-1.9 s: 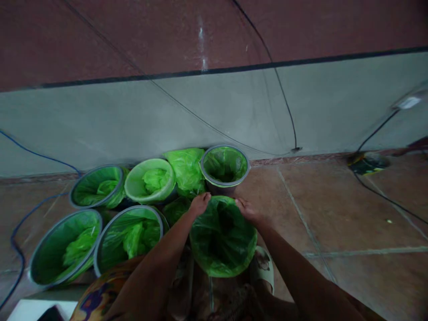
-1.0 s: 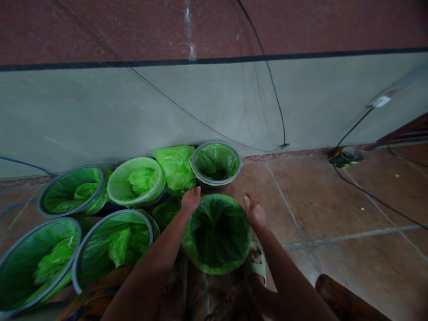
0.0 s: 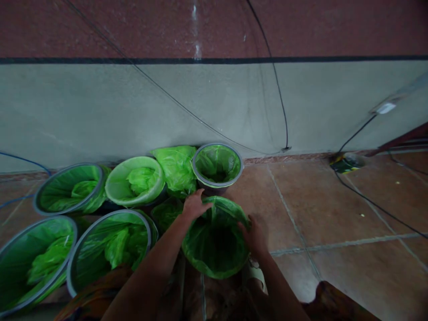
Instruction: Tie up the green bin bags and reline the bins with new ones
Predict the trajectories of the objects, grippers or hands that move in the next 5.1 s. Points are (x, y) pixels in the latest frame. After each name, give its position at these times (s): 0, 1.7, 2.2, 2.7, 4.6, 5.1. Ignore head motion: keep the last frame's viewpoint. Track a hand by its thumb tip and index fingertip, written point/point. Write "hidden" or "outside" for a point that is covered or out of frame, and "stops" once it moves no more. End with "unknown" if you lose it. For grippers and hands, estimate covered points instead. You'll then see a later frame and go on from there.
round bin lined with a green bag: (216, 237) (215, 239) (215, 239) (219, 238) (229, 238) (229, 239)
left hand: (211, 203)/(203, 190) (197, 208)/(197, 204) (206, 203)/(200, 197) (199, 213)/(189, 199) (195, 220)/(198, 215) (204, 226)/(192, 212)
right hand: (242, 222)/(249, 215) (230, 207)/(228, 206) (224, 199)/(223, 195) (237, 209)/(236, 207) (222, 202)/(217, 200) unknown

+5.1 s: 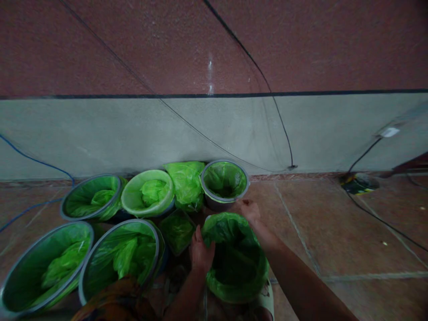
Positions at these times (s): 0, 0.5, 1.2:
grey plastic bin rim ring: (225, 180) (224, 179) (237, 256)
left hand: (211, 241)/(199, 226) (198, 236)/(189, 223) (198, 246)/(195, 239)

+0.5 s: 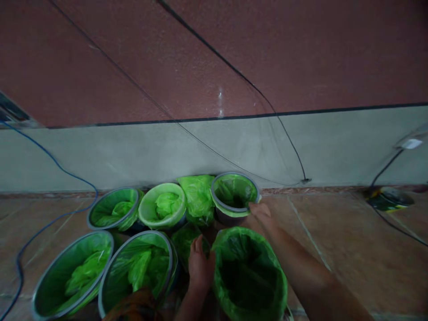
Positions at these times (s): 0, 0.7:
grey plastic bin rim ring: (235, 193) (251, 274)
left hand: (210, 251)/(202, 236) (211, 261)/(208, 254)
right hand: (249, 201)/(250, 207) (291, 278)/(296, 293)

